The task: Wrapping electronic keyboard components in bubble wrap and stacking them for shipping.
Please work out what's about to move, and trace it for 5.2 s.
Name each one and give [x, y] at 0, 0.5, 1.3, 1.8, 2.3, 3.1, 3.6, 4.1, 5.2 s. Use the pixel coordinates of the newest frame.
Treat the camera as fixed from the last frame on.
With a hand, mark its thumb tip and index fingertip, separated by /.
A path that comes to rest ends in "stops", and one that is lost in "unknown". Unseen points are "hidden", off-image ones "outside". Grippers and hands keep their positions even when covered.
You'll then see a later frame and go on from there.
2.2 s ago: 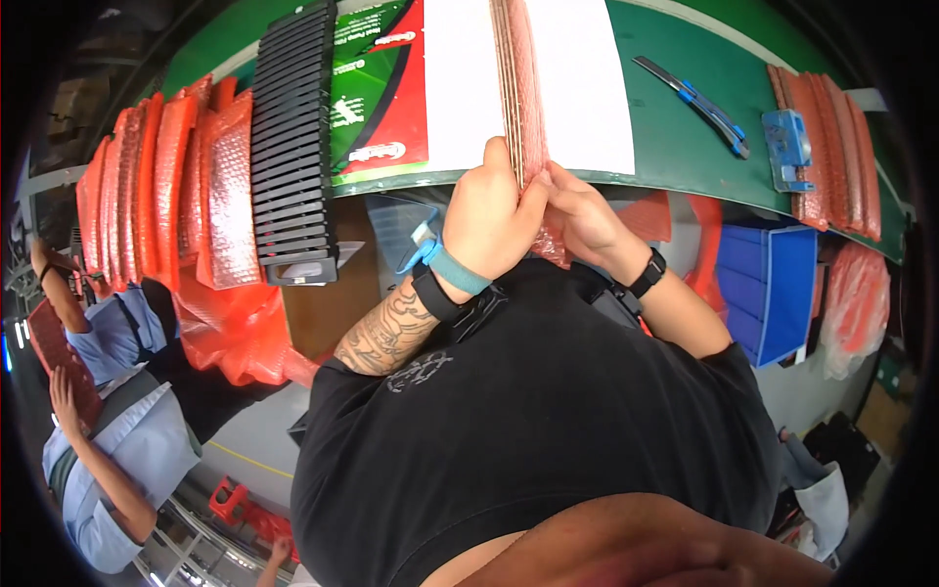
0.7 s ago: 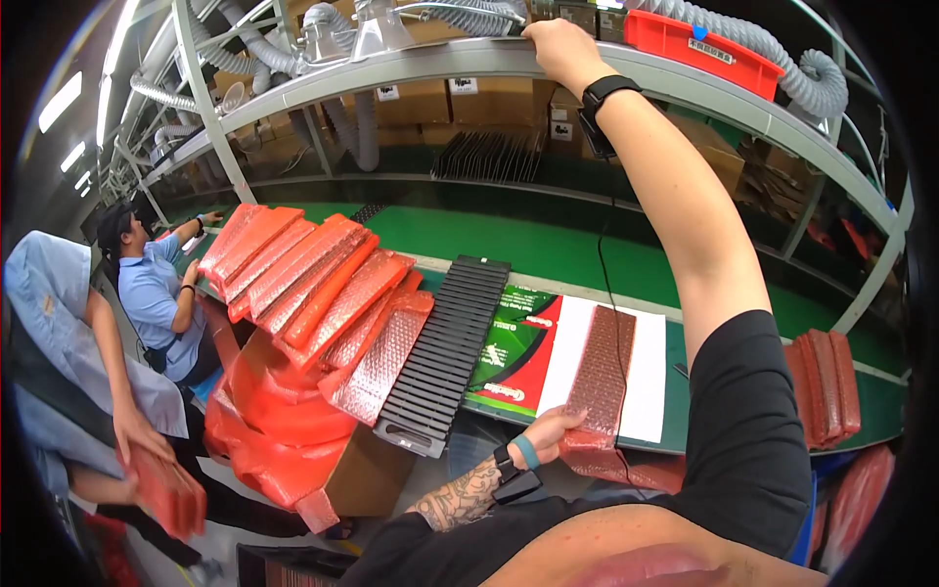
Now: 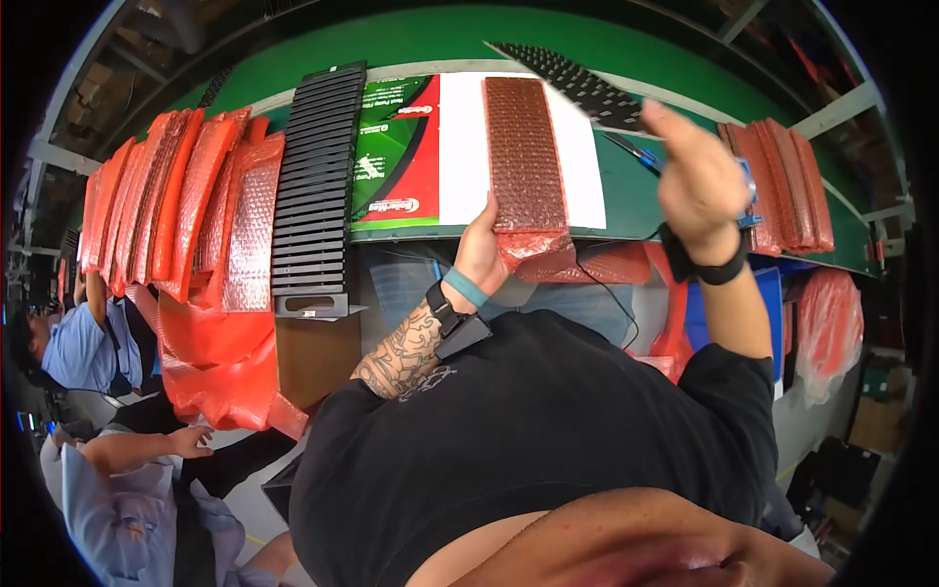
stack of boards in red bubble wrap: [524, 154] [526, 159] [520, 164] [516, 165] [544, 103] [534, 148] hidden hidden [527, 155]
black perforated keyboard board: [575, 84] [530, 158] [523, 159] [521, 161] [571, 109] hidden hidden hidden hidden
long red bubble wrap strip: [565, 261] [548, 261] [570, 262] [565, 258] [568, 255] [582, 247] [619, 254] [699, 256] [539, 267]
left hand: [496, 193]/[529, 187] [495, 202]/[530, 193] [487, 206]/[524, 202] [511, 209]/[527, 202] [530, 203]/[520, 178] [545, 190]/[554, 156] [619, 165]/[634, 104] [690, 239]/[723, 179] [499, 202]/[535, 197]
right hand: [690, 141]/[661, 106] [564, 234]/[547, 219] [513, 115]/[530, 87] [510, 112]/[523, 85] [594, 34]/[571, 7] [578, 173]/[539, 151] unknown

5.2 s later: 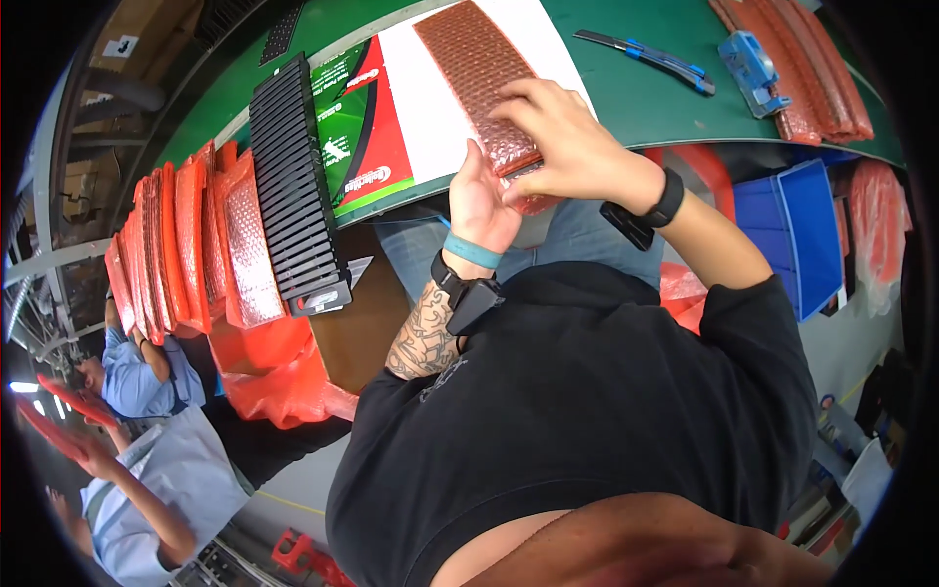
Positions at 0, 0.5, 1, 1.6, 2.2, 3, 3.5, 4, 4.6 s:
stack of boards in red bubble wrap: [481, 81] [480, 63] [475, 78] [477, 94] [473, 96] [482, 68] [475, 87] [474, 103] [489, 108]
black perforated keyboard board: [282, 32] [282, 32] [282, 32] [282, 32] [282, 32] [282, 32] [282, 32] [282, 32] outside
long red bubble wrap strip: [536, 198] [546, 193] [544, 169] [546, 155] [547, 161] [551, 171] [537, 203] [534, 210] [527, 222]
left hand: [469, 139]/[511, 122] [498, 144]/[514, 139] [526, 146]/[504, 86] [519, 141]/[500, 94] [521, 148]/[483, 108] [531, 144]/[490, 98] [491, 146]/[499, 137] [498, 162]/[498, 142] [499, 184]/[491, 161]
right hand: [519, 155]/[515, 98] [526, 131]/[531, 91] [531, 139]/[518, 97] [537, 145]/[510, 106] [528, 155]/[506, 123] [533, 124]/[538, 119] [546, 145]/[533, 162] [488, 38]/[503, 52] outside

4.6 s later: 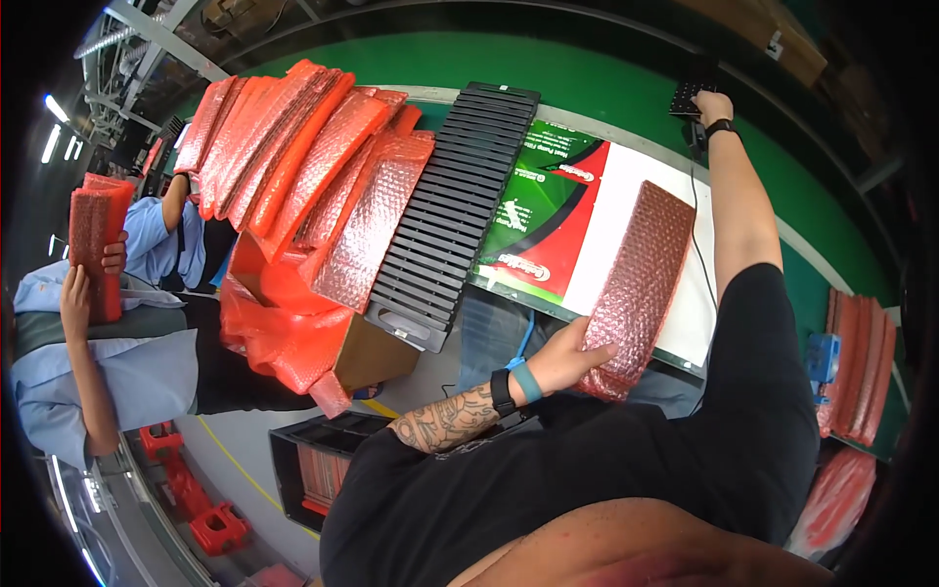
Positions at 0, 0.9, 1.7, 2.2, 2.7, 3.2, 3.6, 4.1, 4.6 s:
stack of boards in red bubble wrap: [643, 282] [629, 291] [652, 249] [664, 239] [664, 247] [659, 240] [653, 242] [660, 237] [660, 237]
black perforated keyboard board: [690, 98] [483, 82] [435, 68] stops
blue and black utility knife: hidden hidden [750, 291] [752, 308] [699, 313] [701, 305] [692, 309] [711, 312] [694, 338]
long red bubble wrap strip: [609, 384] [605, 381] [616, 347] [612, 329] [633, 339] [638, 346] [630, 352] [630, 359] [632, 342]
left hand: [612, 346]/[612, 319] [610, 344]/[608, 319] [621, 305]/[619, 272] [631, 300]/[609, 255] [618, 320]/[607, 294] [610, 333]/[606, 309] [600, 347]/[596, 324] [595, 349]/[597, 334] [615, 320]/[624, 294]
right hand: [686, 93]/[697, 99] [540, 80]/[526, 63] [757, 301]/[769, 292] [739, 293]/[749, 286] [668, 291]/[676, 287] [675, 282]/[678, 278] [666, 280]/[671, 277] [696, 291]/[699, 298] [671, 326]/[667, 313]

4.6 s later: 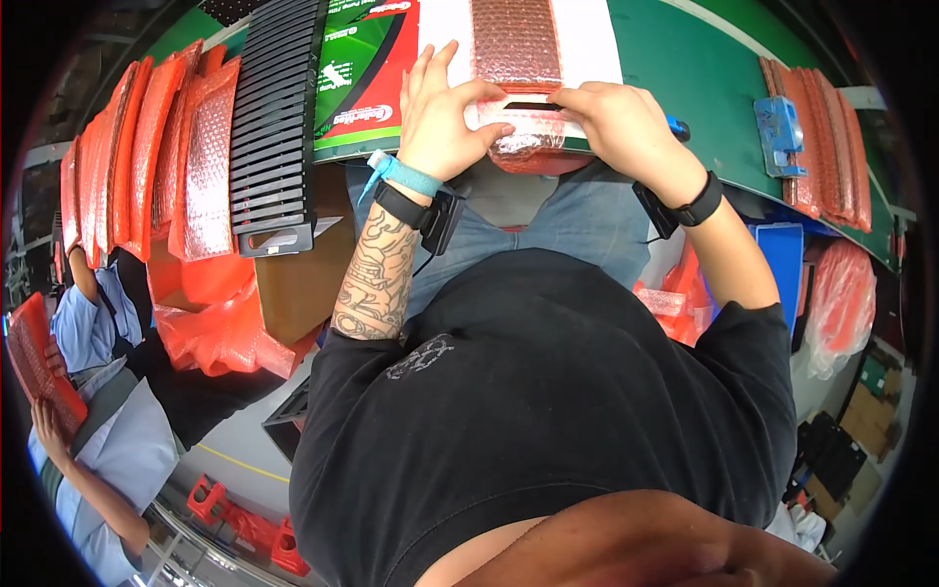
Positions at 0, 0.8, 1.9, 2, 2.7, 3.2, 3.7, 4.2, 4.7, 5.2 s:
blue and black utility knife: [609, 116] [658, 134] [707, 100] stops
long red bubble wrap strip: [536, 147] [527, 151] [551, 170] [565, 168] [702, 203] [581, 225] [562, 184] [595, 190] [613, 185] [631, 189]
left hand: [504, 129]/[501, 96] [502, 136]/[496, 94] [462, 204]/[472, 175] [454, 202]/[462, 182] [669, 382]/[784, 68] [399, 204]/[395, 225] [454, 168]/[437, 159] [586, 217]/[595, 199] [595, 189]/[593, 153] [591, 193]/[592, 157]
right hand: [575, 112]/[564, 99] [641, 136]/[625, 125] [600, 194]/[605, 179] [604, 193]/[610, 179] [680, 221]/[688, 200] [677, 230]/[682, 237] [641, 199]/[647, 208] [636, 197]/[649, 176] [633, 184]/[654, 160] [676, 202]/[680, 193]

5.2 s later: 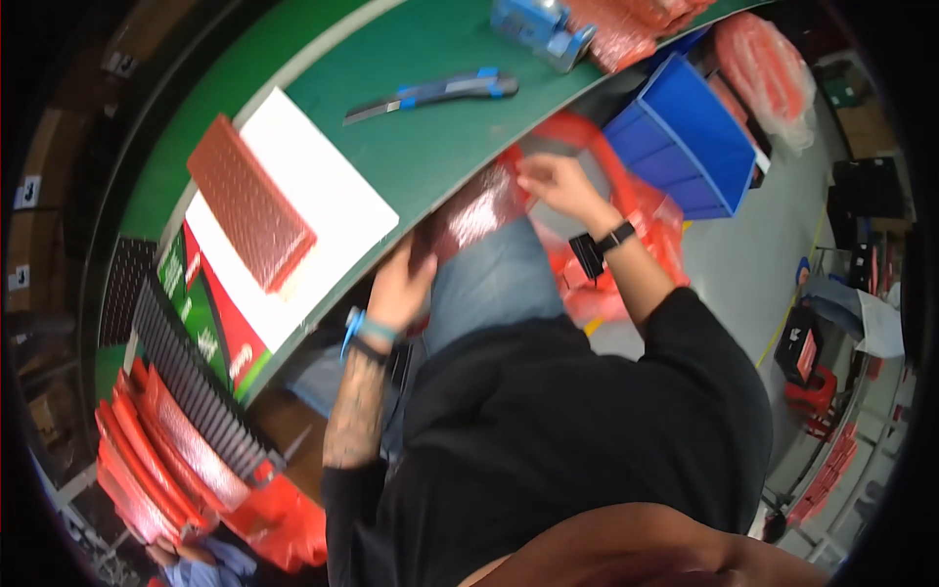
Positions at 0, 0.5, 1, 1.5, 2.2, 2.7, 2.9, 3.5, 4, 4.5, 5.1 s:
stack of boards in red bubble wrap: [249, 201] [249, 201] [249, 201] [249, 201] [249, 201] [249, 201] [249, 201] [249, 201] [249, 201] [265, 224] [250, 217]
long red bubble wrap strip: [472, 213] [500, 196] stops
left hand: [434, 260]/[413, 227] [510, 191]/[510, 153] [583, 49]/outside [583, 51]/outside [582, 54]/outside [570, 53]/outside [568, 61]/outside [556, 184]/[546, 149] [332, 292]/[297, 269] [335, 298]/[311, 280] [326, 300]/[299, 280]
right hand: [519, 181]/[520, 165] [567, 7]/[576, 13] [562, 16]/[570, 25] [598, 31]/[602, 40] [581, 30]/[608, 52] [585, 46]/[596, 67] [579, 45]/[587, 65] [586, 141]/[597, 154] [410, 211]/[420, 195] [317, 255]/[277, 234] [308, 265]/[287, 238]

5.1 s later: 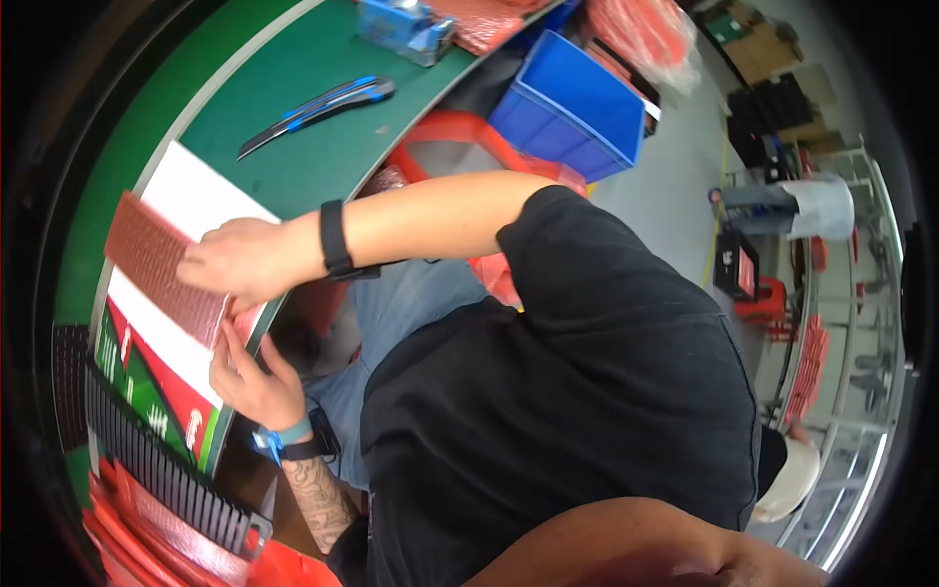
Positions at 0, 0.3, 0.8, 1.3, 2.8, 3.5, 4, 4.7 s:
stack of boards in red bubble wrap: [169, 269] [172, 267] [213, 282] [207, 277] [200, 265] [191, 270] [170, 294] outside
left hand: [257, 336]/[226, 320] [265, 339]/[239, 320] [268, 350]/[258, 341] [255, 342]/[246, 344] [258, 329]/[240, 341] [206, 339]/[193, 345] [176, 305]/[169, 300] unknown
right hand: [232, 304]/[207, 278] [234, 310]/[214, 282] [263, 304]/[227, 274] [229, 264]/[221, 246] [251, 296]/[227, 266] [207, 219]/[228, 219] [193, 313]/[185, 300] [554, 3]/outside

